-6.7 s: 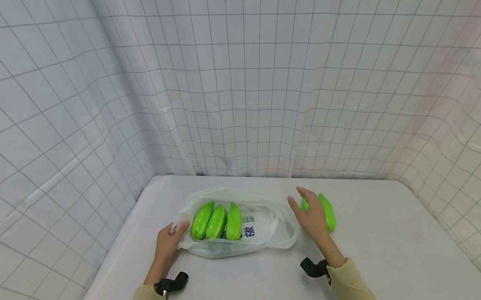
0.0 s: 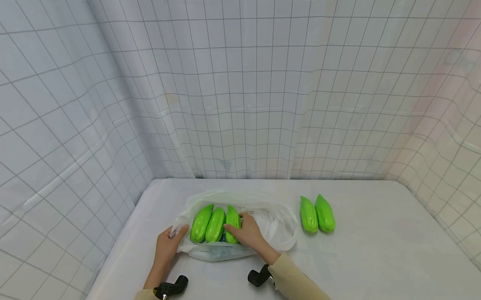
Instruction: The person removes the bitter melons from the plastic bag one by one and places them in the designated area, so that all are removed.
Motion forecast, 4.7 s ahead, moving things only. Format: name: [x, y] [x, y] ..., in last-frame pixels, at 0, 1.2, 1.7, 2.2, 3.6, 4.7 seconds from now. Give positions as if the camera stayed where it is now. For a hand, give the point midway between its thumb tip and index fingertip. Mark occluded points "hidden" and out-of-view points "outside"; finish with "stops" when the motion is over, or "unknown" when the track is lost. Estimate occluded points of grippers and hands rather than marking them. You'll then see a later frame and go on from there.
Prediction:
green bitter melon: [232, 225] [234, 223] [234, 221] [236, 218] [253, 209] [276, 197]
right hand: [225, 219] [226, 216] [226, 214] [227, 212] [245, 203] [270, 191]

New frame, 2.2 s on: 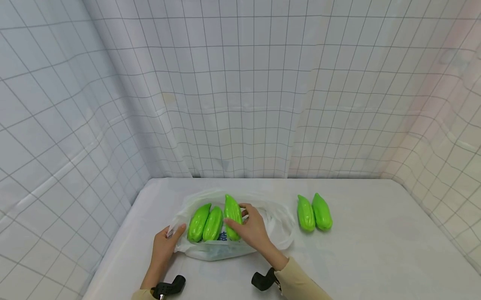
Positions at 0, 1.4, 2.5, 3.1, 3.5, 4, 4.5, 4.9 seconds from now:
green bitter melon: [233, 217] [250, 208] [273, 196] [289, 192] [300, 189] [311, 189] [323, 189] [332, 191]
right hand: [225, 212] [242, 202] [268, 190] [284, 187] [294, 184] [306, 184] [319, 185] [327, 188]

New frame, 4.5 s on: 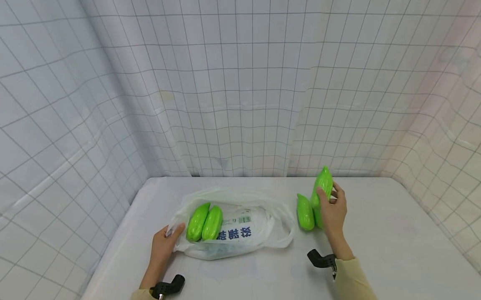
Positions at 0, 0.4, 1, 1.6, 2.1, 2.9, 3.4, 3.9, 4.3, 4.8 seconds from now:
green bitter melon: [322, 188] [331, 190] [338, 193] [341, 198] [342, 202] [339, 205] [337, 206] stops
right hand: [318, 184] [326, 187] [333, 189] [335, 195] [336, 199] [334, 203] stops

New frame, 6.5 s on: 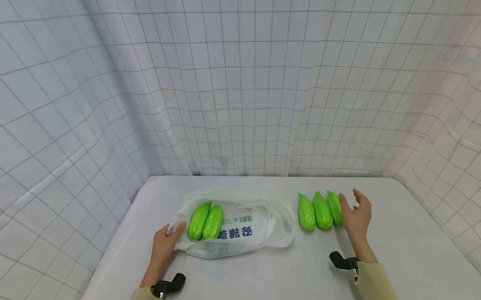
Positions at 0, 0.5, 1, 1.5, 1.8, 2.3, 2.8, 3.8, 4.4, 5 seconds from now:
right hand: [340, 192] [330, 187] [317, 187] [301, 190] [291, 195] [276, 200] [260, 202] [233, 210] [221, 214] [213, 214]

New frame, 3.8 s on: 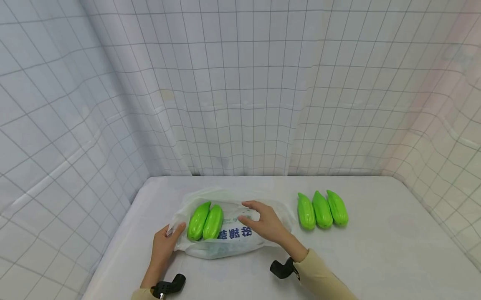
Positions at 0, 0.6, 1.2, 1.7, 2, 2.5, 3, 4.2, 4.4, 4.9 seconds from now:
right hand: [233, 210] [221, 214] [212, 214] stops

